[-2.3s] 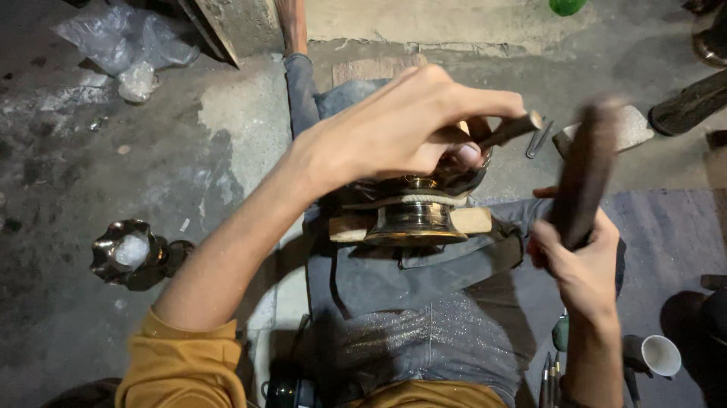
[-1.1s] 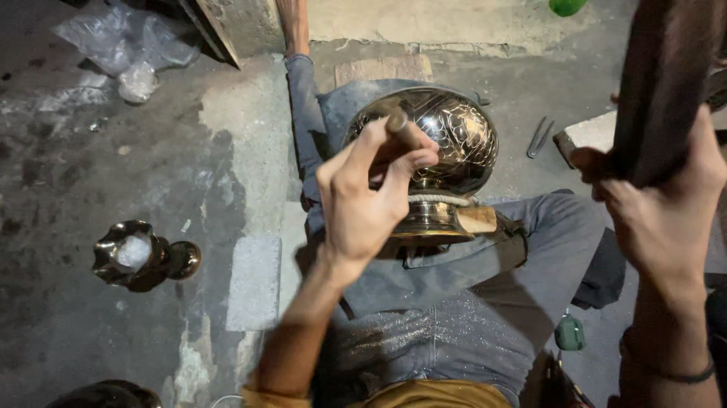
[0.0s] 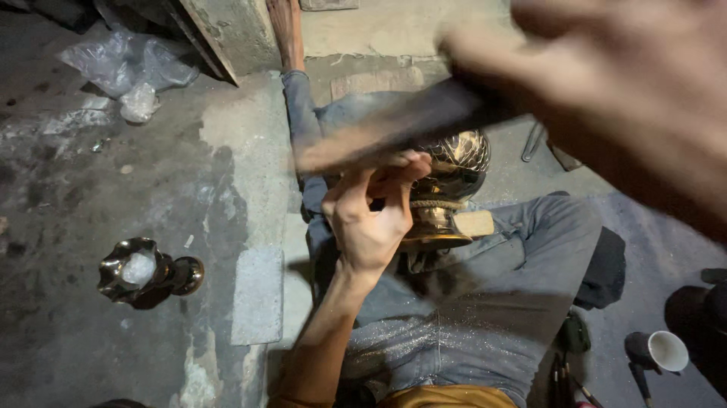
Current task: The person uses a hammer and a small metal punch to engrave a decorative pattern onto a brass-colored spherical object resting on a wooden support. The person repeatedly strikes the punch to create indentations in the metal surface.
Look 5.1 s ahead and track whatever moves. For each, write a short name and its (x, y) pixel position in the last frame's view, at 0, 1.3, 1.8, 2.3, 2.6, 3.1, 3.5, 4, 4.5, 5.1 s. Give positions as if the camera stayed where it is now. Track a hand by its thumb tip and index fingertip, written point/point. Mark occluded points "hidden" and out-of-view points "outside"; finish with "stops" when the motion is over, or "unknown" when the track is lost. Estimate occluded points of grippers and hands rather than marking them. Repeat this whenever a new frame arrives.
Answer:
wooden mallet stick: (426, 117) (660, 111) (655, 155) (651, 156) (625, 164) (566, 193) (593, 161) (577, 137) (578, 109) (543, 39)
small metal punch: (392, 170) (480, 143) (501, 164) (515, 143) (502, 164) (503, 177) (514, 157) (507, 148) (411, 134) (409, 147)
left hand: (407, 162)/(404, 155) (461, 155)/(491, 133) (450, 166)/(512, 143) (459, 150)/(523, 136) (443, 158)/(512, 147) (448, 164)/(520, 157) (465, 154)/(514, 142) (444, 141)/(519, 128) (420, 149)/(424, 127) (423, 155)/(422, 142)
right hand: (485, 77)/(431, 33) (592, 136)/(604, 84) (585, 160)/(612, 120) (561, 178)/(575, 164) (546, 179)/(558, 179) (547, 186)/(560, 183) (547, 175)/(564, 170) (562, 151)/(572, 129) (527, 141)/(541, 126) (516, 68)/(505, 38)

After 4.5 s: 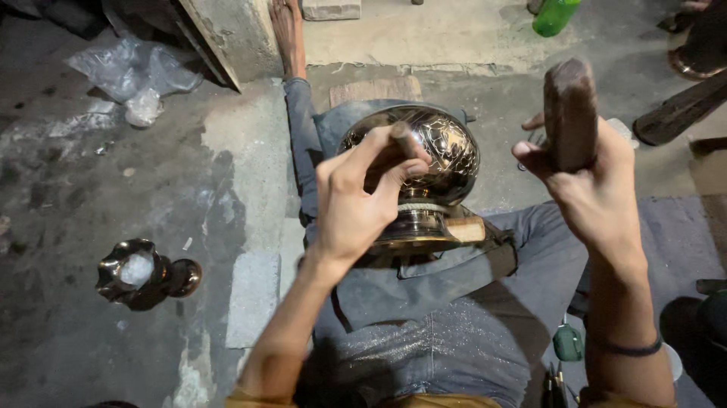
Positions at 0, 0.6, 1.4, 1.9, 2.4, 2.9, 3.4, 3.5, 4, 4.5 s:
wooden mallet stick: (570, 119) (530, 50) (624, 66) (634, 136) (622, 152) (576, 184) (635, 156) (582, 142) (619, 96) (647, 77)
small metal punch: (406, 141) (403, 154) (470, 134) (503, 150) (508, 169) (513, 165) (523, 151) (516, 154) (483, 127) (477, 130)
left hand: (414, 155)/(417, 134) (417, 161)/(416, 149) (444, 156)/(458, 134) (458, 163)/(501, 133) (438, 159)/(524, 140) (462, 158)/(527, 154) (477, 155)/(501, 140) (473, 153)/(499, 141) (454, 152)/(479, 121) (445, 152)/(465, 125)
right hand: (521, 150)/(535, 135) (507, 78)/(495, 49) (544, 114)/(529, 77) (581, 145)/(578, 103) (565, 153)/(575, 124) (530, 177)/(549, 169) (560, 153)/(587, 135) (562, 146)/(592, 126) (561, 128)/(579, 118) (616, 135)/(603, 74)

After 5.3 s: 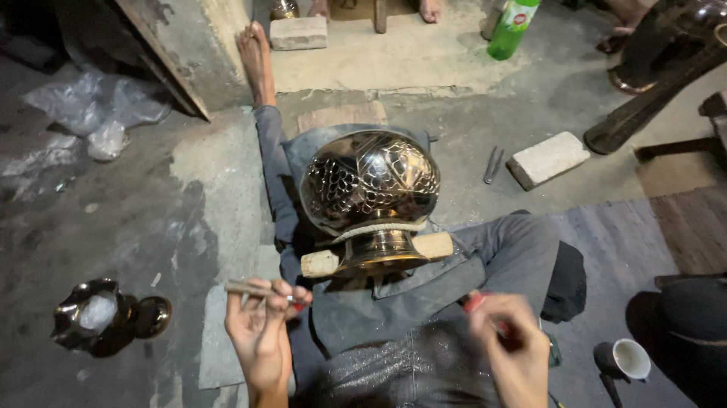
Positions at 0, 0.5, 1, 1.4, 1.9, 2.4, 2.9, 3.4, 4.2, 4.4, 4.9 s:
wooden mallet stick: (500, 329) (481, 346) (481, 346) (481, 346) (526, 277) (534, 122) (408, 165) (391, 166) (413, 111) (408, 167) (412, 139)
small metal punch: (259, 291) (260, 307) (262, 302) (280, 236) (379, 172) (388, 178) hidden hidden (384, 184) (380, 184) (369, 184)
left hand: (281, 295)/(268, 285) (277, 310)/(266, 300) (281, 300)/(269, 293) (308, 239)/(300, 229) (378, 184)/(387, 157) (359, 204)/(386, 162) (365, 197)/(374, 192) (363, 194)/(364, 189) (385, 184)/(390, 180) (385, 192)/(397, 176) (376, 191)/(379, 173)
right hand: (465, 324)/(472, 305) (414, 348)/(412, 328) (431, 357)/(423, 341) (500, 314)/(495, 298) (532, 278)/(532, 266) (500, 163)/(511, 125) (498, 150)/(427, 104) (466, 142)/(404, 99) (480, 118)/(413, 81) (490, 136)/(427, 98) (492, 134)/(442, 81)

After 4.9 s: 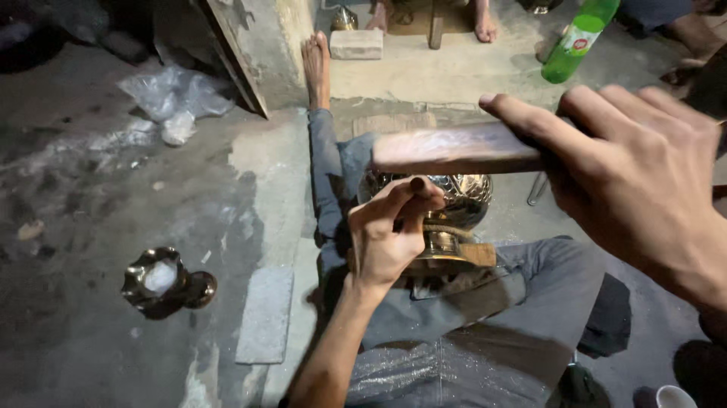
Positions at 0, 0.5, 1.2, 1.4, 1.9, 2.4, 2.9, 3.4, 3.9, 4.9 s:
wooden mallet stick: (477, 148) (469, 174) (462, 176) (476, 174) (520, 239) (478, 281) (470, 294) (561, 275) (568, 277) (594, 289)
small metal punch: (418, 189) hidden hidden hidden (383, 194) (358, 210) (352, 203) (349, 180) (343, 174) (400, 159)
left hand: (423, 196)/(429, 179) (422, 198)/(440, 188) (421, 195)/(434, 190) (423, 198)/(436, 186) (409, 193)/(401, 195) (380, 204)/(363, 199) (377, 203)/(360, 196) (373, 178)/(361, 174) (369, 182)/(361, 175) (420, 178)/(417, 162)
right hand: (546, 153)/(504, 99) (538, 151)/(475, 118) (530, 161)/(480, 118) (551, 160)/(497, 111) (493, 273)/(504, 231) (486, 292)/(478, 251) (476, 296)/(475, 255) (548, 295)/(552, 263) (534, 288)/(541, 269) (567, 272)/(593, 270)

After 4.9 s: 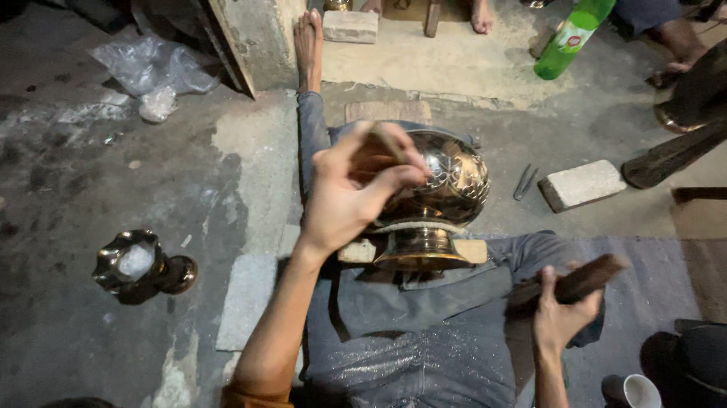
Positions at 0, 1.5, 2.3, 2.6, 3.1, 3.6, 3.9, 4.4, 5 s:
wooden mallet stick: (574, 283) (585, 204) (512, 102) (531, 40) (411, 111) (376, 120) (534, 160) (591, 235) (637, 77)
small metal punch: (394, 146) (455, 136) (457, 142) (440, 143) (409, 153) (393, 159) (364, 161) (414, 143) (439, 135)
left hand: (414, 166)/(412, 150) (441, 155)/(460, 123) (440, 161)/(455, 137) (432, 166)/(444, 140) (408, 168)/(412, 153) (413, 175)/(408, 167) (389, 162)/(385, 159) (426, 161)/(423, 147) (435, 156)/(434, 138)
right hand: (548, 266)/(573, 265) (548, 225)/(552, 230) (552, 115)/(553, 75) (541, 99)/(533, 64) (479, 71)/(463, 56) (472, 90)/(442, 70) (555, 187)/(552, 146) (549, 248)/(559, 247) (595, 106)/(591, 78)

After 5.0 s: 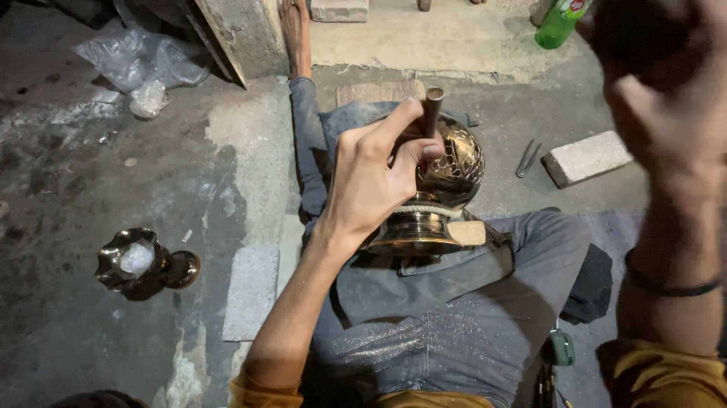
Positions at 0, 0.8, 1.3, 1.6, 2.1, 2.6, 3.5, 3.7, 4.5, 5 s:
wooden mallet stick: (642, 40) (613, 18) (468, 70) (577, 42) (529, 108) (559, 137) (637, 118) (674, 54) (593, 138) (547, 203)
small metal punch: (432, 114) (426, 114) (443, 120) (456, 123) (473, 133) (486, 158) (434, 131) (430, 130) (483, 151) (497, 184)
left hand: (429, 137)/(427, 118) (429, 135)/(425, 118) (425, 146)/(439, 115) (436, 147)/(458, 119) (439, 154)/(474, 119) (448, 170)/(481, 147) (441, 151)/(435, 121) (435, 150)/(432, 121) (460, 163)/(490, 136) (446, 177)/(501, 172)
right hand: (597, 74)/(592, 43) (560, 65)/(557, 29) (543, 92)/(514, 41) (575, 104)/(548, 47) (575, 126)/(573, 108) (552, 141)/(567, 133) (562, 159)/(575, 148) (562, 87)/(585, 66) (575, 140)/(578, 122) (540, 201)/(558, 185)

